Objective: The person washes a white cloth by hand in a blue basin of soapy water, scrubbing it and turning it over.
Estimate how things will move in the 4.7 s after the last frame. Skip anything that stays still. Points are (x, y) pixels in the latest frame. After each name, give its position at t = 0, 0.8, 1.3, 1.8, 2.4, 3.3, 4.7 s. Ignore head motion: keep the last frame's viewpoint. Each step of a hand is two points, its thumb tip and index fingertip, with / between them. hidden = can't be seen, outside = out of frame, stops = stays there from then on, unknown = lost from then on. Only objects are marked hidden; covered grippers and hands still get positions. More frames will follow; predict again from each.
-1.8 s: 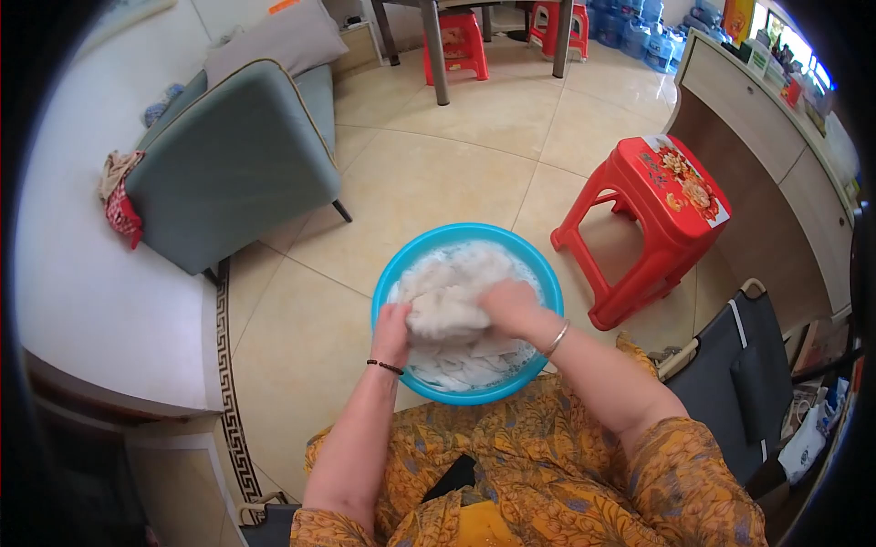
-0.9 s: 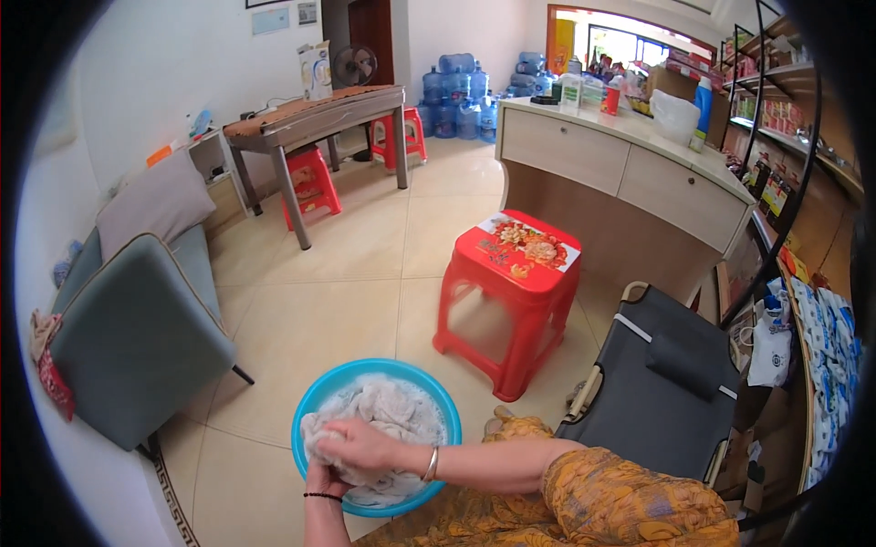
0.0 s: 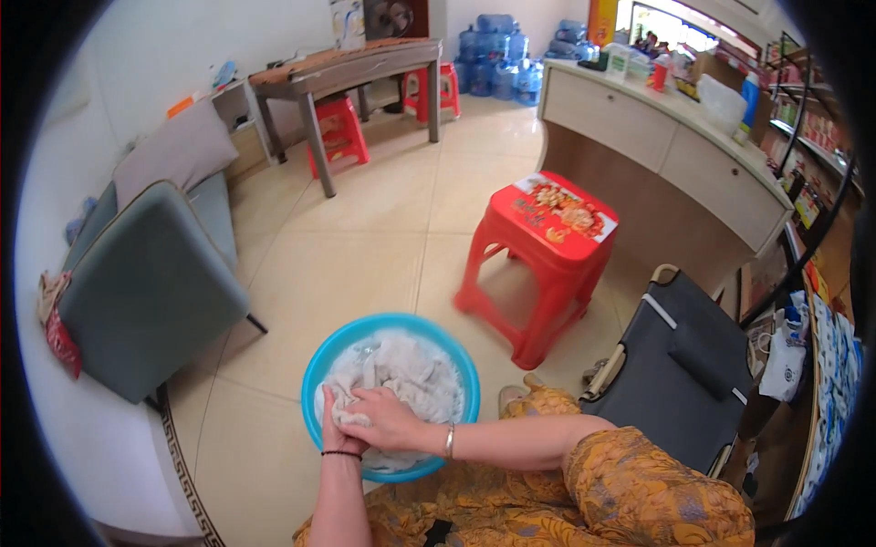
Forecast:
white cloth: (383, 394) (386, 392) (377, 381) (377, 386) (361, 396) (375, 407) (365, 410)
left hand: (332, 387)/(361, 378) (359, 385)/(361, 383) (332, 403)/(325, 391) (327, 390)/(330, 376) (293, 393)/(314, 370) (341, 387)/(362, 376) (327, 393)/(316, 365)
right hand: (348, 430)/(348, 412) (379, 329)/(390, 343) (398, 290)/(402, 316) (377, 326)/(385, 339) (390, 397)/(371, 362) (355, 368)/(355, 357) (376, 400)/(375, 388)

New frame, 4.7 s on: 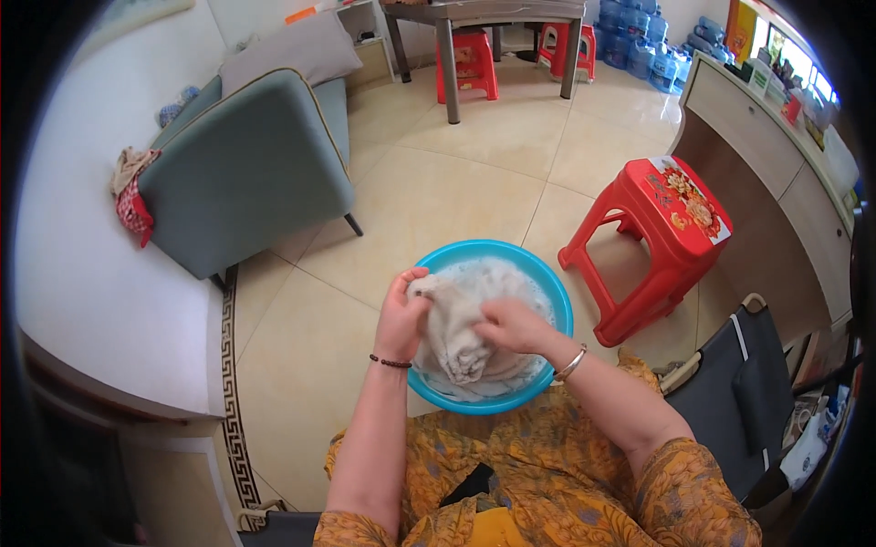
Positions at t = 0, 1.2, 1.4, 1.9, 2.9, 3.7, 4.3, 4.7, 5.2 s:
white cloth: (460, 331) (478, 321) (484, 318) (484, 316) (469, 325) (477, 346) (481, 352) (483, 347) (478, 354)
left hand: (428, 303)/(424, 272) (448, 340)/(427, 314) (463, 348)/(430, 320) (422, 300)/(427, 290) (451, 319)/(440, 303) (469, 296)/(463, 306) (456, 305)/(451, 301) (473, 325)/(462, 321) (463, 308)/(450, 316)
right hand: (475, 323)/(475, 312) (488, 315)/(493, 289) (504, 294)/(507, 291) (525, 241)/(518, 250) (461, 358)/(461, 305) (460, 357)/(470, 327) (473, 332)/(464, 313) (476, 311)/(471, 301) (480, 307)/(480, 306)

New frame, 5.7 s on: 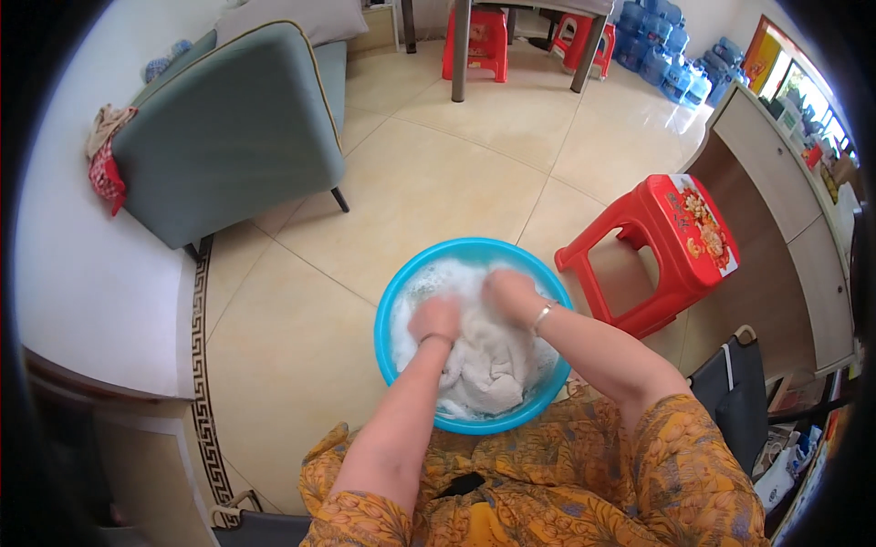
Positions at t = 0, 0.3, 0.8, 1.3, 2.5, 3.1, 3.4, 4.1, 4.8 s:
white cloth: (482, 353) (477, 350) (476, 360) (475, 347) (476, 359) (473, 341) (468, 337) (481, 342) (484, 335)
left hand: (459, 298)/(447, 310) (450, 293)/(443, 304) (455, 298)/(450, 312) (456, 326)/(444, 329) (471, 350)/(446, 331) (440, 349)/(432, 334) (426, 340)/(422, 316) (451, 363)/(427, 351) (433, 335)/(435, 342)
right hand: (489, 297)/(491, 292) (489, 341)/(487, 318) (481, 317)/(481, 313) (469, 282)/(477, 278) (470, 330)/(476, 324) (481, 295)/(481, 286) (503, 317)/(494, 303) (540, 331)/(521, 312) (511, 275)/(511, 288)

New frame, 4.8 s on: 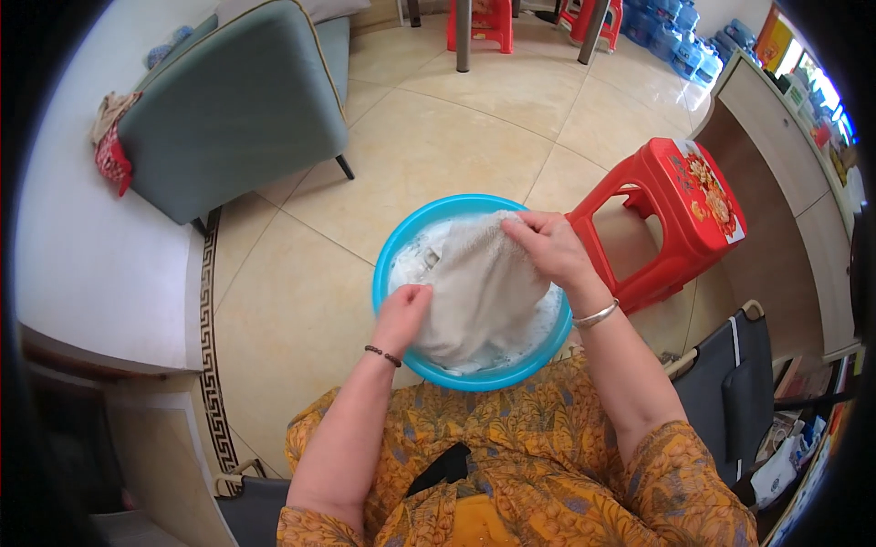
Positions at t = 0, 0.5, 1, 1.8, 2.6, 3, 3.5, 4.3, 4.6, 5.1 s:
white cloth: (479, 290) (465, 284) (470, 289) (461, 289) (470, 296) (474, 296) (491, 284) (483, 299) (500, 287) (472, 289)
left hand: (429, 292)/(432, 299) (398, 270)/(398, 269) (429, 295)/(419, 293) (434, 309)/(421, 292) (444, 279)/(435, 288) (448, 290)/(438, 291) (440, 303)/(432, 282) (468, 351)/(454, 337) (439, 302)/(438, 295) (404, 289)/(410, 286)
right hand: (504, 226)/(504, 241) (531, 257)/(523, 245) (512, 254)/(527, 233) (464, 332)/(459, 275) (458, 281)/(468, 282) (456, 268)/(464, 273) (534, 211)/(511, 225) (487, 263)/(497, 254) (536, 195)/(529, 196) (511, 277)/(528, 261)

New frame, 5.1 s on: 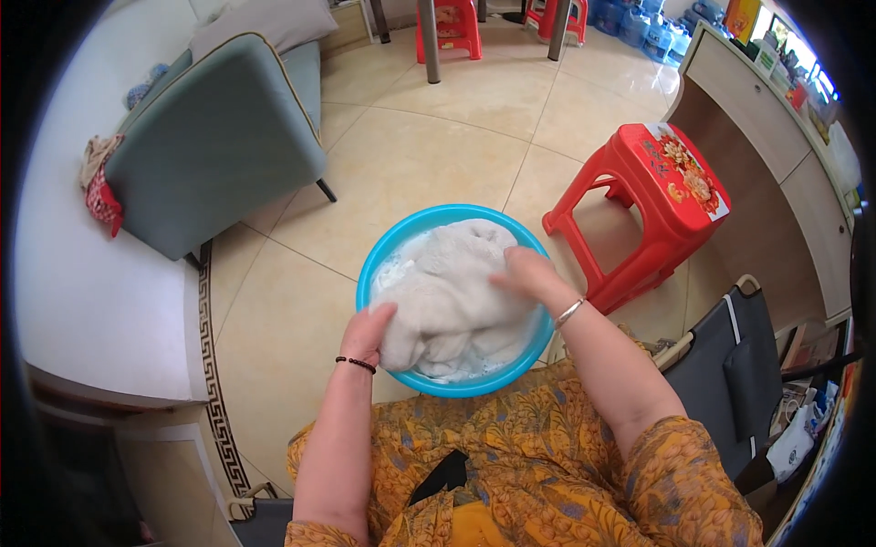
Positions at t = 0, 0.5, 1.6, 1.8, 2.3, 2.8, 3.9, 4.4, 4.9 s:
left hand: (388, 304)/(394, 301) (403, 288)/(432, 288) (389, 283)/(423, 277) (406, 281)/(434, 279) (428, 284)/(433, 286) (413, 291)/(399, 281) (410, 291)/(411, 291) (416, 305)/(417, 296) (422, 309)/(410, 298)
right hand: (491, 282)/(508, 264) (398, 348)/(408, 344) (428, 330)/(413, 292) (408, 329)/(420, 283) (430, 294)/(442, 298) (485, 241)/(484, 247) (478, 241)/(478, 245) (489, 241)/(486, 234) (470, 281)/(473, 269)

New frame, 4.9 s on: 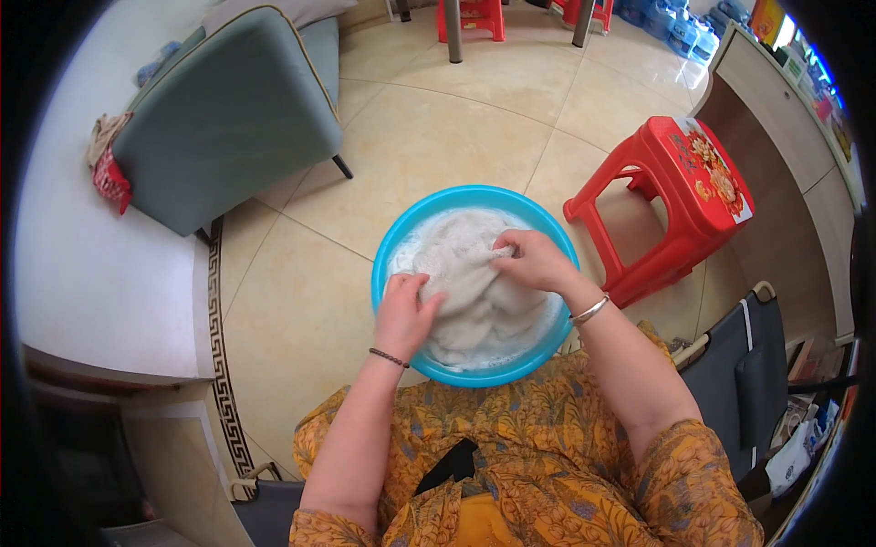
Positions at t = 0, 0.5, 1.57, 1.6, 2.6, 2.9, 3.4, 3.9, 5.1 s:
left hand: (441, 293)/(429, 281) (444, 295)/(438, 281) (402, 259)/(429, 257) (403, 259)/(430, 256) (410, 261)/(437, 258) (400, 261)/(429, 259) (417, 263)/(425, 267) (409, 262)/(427, 264) (450, 284)/(434, 274)
right hand: (493, 266)/(496, 253) (484, 248)/(480, 245) (469, 283)/(474, 275) (465, 284)/(469, 275) (459, 294)/(453, 290) (480, 280)/(474, 277) (483, 254)/(481, 261) (492, 269)/(478, 271) (491, 229)/(479, 237)

